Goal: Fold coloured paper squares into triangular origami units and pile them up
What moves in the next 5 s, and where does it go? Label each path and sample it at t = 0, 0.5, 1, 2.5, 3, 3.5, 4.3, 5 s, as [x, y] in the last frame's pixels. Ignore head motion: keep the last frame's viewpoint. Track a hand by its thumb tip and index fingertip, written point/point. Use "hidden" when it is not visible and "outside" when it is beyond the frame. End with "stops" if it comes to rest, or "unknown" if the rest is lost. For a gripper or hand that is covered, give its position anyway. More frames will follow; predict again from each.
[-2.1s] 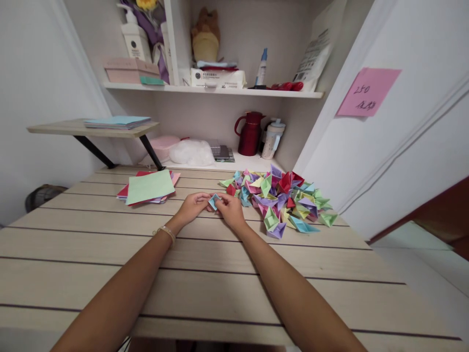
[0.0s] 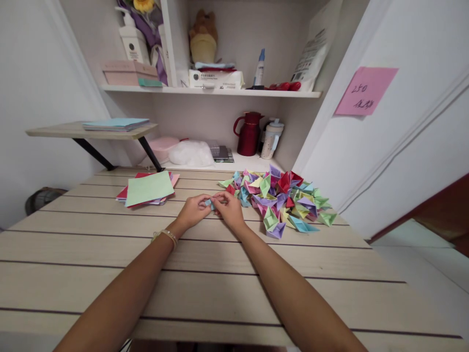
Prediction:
small light blue origami unit: [209, 203] [208, 202] [211, 201] [204, 196] [197, 209] [202, 214] hidden hidden
left hand: [213, 208]/[216, 201] [212, 206]/[211, 192] [209, 199]/[207, 189] [201, 191]/[203, 193] [201, 190]/[202, 189] [209, 194]/[214, 193] [176, 195]/[175, 186] [178, 190]/[164, 181]
right hand: [213, 200]/[213, 199] [214, 201]/[213, 202] [216, 198]/[215, 200] [210, 200]/[209, 211] [206, 204]/[205, 214] [208, 208]/[210, 204] [237, 187]/[234, 192] [225, 192]/[222, 195]

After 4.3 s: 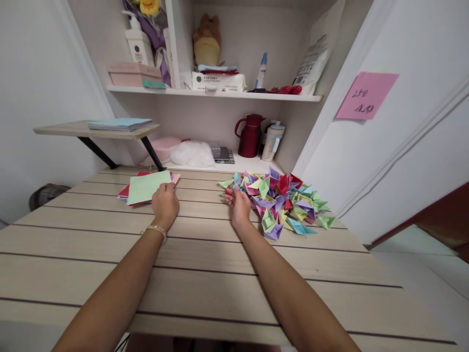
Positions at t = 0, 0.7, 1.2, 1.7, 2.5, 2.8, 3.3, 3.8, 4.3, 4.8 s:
light green paper square: [149, 187] [152, 186] [185, 188] [203, 190] [220, 187] [216, 185] [207, 187] [206, 190] [214, 184] [208, 185]
light blue paper square: hidden hidden hidden [212, 180] [203, 188] [185, 181] [151, 167] [151, 183] stops
left hand: [176, 194]/[176, 185] [178, 189]/[165, 180] [204, 195]/[200, 188] [203, 192]/[190, 179] [192, 187]/[192, 188] [170, 182]/[173, 182] [178, 186]/[170, 175] [181, 185]/[177, 180] [197, 190]/[196, 187] [199, 189]/[198, 188]
right hand: [236, 188]/[233, 192] [224, 192]/[221, 195] [212, 204]/[220, 185] [221, 191]/[219, 195] [219, 193]/[220, 198] [226, 188]/[224, 197] [225, 189]/[223, 198] [226, 188]/[223, 196] [232, 187]/[227, 194] [218, 192]/[220, 193]

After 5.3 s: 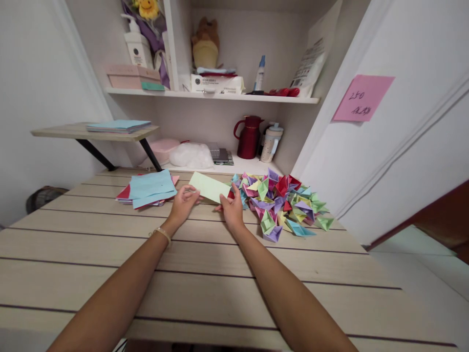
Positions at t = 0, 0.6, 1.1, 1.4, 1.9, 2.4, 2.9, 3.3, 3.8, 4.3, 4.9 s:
light green paper square: [210, 188] [199, 189] [210, 193] [200, 187] [203, 192] [205, 189] [206, 189] [200, 183] [201, 192] stops
left hand: [200, 195]/[194, 190] [200, 195]/[198, 194] [205, 205]/[205, 192] [204, 200]/[202, 198] [203, 197]/[192, 181] [207, 204]/[193, 182] [200, 194]/[199, 198] [199, 192]/[199, 196] [203, 198]/[202, 191] [206, 204]/[206, 189] [202, 196]/[195, 187]
right hand: [221, 194]/[229, 186] [208, 207]/[212, 191] [211, 199]/[209, 201] [216, 195]/[215, 196] [212, 199]/[217, 195] [212, 200]/[218, 190] [212, 198]/[213, 203] [210, 201]/[212, 196] [204, 209]/[209, 194] [213, 198]/[216, 198] [212, 200]/[214, 197]

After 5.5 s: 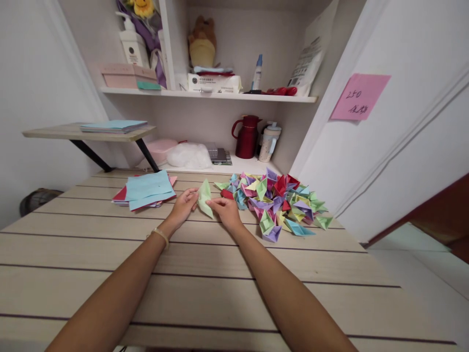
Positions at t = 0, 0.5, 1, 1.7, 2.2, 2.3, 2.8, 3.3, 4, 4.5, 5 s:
light green paper square: [205, 198] [208, 201] [206, 209] [204, 203] [209, 201] [210, 201] [212, 195] [214, 199] [207, 200] [210, 199] [212, 200]
left hand: [200, 195]/[200, 192] [202, 196]/[202, 198] [204, 199]/[204, 194] [203, 201]/[204, 195] [203, 197]/[202, 195] [203, 198]/[203, 196] [205, 204]/[204, 196] [204, 199]/[205, 196] [206, 203]/[205, 196] [207, 200]/[207, 203] [207, 200]/[208, 203]
right hand: [208, 203]/[208, 203] [210, 202]/[210, 198] [217, 203]/[209, 199] [207, 204]/[208, 201] [219, 196]/[217, 194] [220, 197]/[218, 195] [213, 201]/[214, 195] [219, 197]/[219, 190] [211, 202]/[213, 197] [215, 195]/[214, 200] [214, 198]/[214, 201]

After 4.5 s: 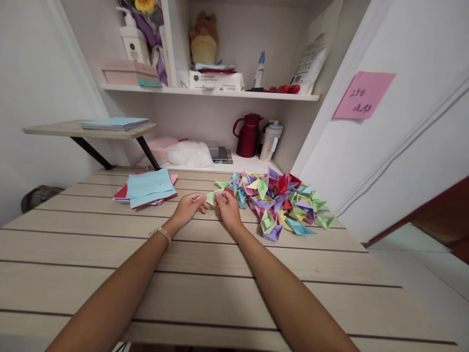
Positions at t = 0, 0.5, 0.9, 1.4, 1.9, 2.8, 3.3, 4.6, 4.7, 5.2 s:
light green paper square: [211, 198] [212, 198] [213, 199] [213, 200] [211, 198] [201, 197] [202, 202] [206, 196] stops
left hand: [207, 198]/[208, 202] [208, 198]/[209, 201] [207, 199]/[209, 200] [209, 200]/[211, 200] [207, 198]/[211, 197] [202, 196]/[207, 197] [209, 203]/[203, 188] [201, 192]/[201, 194] [204, 194]/[203, 196] [203, 196]/[200, 192]
right hand: [216, 194]/[215, 198] [215, 197]/[215, 199] [213, 201]/[214, 199] [219, 199]/[214, 195] [212, 201]/[212, 195] [208, 204]/[205, 189] [216, 201]/[211, 192] [215, 197]/[213, 206] [215, 197]/[213, 206] [211, 199]/[207, 198]

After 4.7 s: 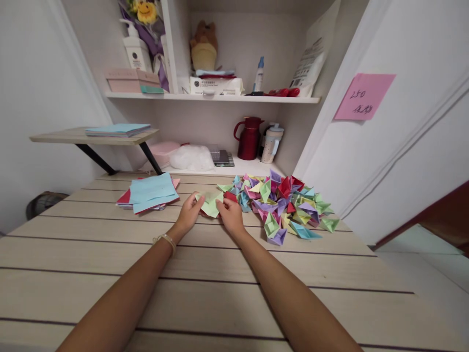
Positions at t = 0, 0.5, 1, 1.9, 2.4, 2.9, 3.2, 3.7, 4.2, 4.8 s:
light green paper square: [210, 202] [207, 203] [209, 203] [212, 200] [213, 203] [209, 214] [213, 205] [212, 199] [207, 201] [216, 199]
left hand: [206, 198]/[205, 200] [206, 200]/[203, 196] [206, 198]/[203, 196] [206, 200]/[203, 196] [210, 202]/[210, 199] [199, 196]/[199, 197] [202, 201]/[204, 196] [201, 198]/[200, 193] [201, 199]/[193, 189] [206, 204]/[207, 200]
right hand: [218, 201]/[216, 210] [214, 203]/[210, 202] [217, 203]/[212, 199] [219, 202]/[216, 198] [219, 200]/[219, 199] unknown

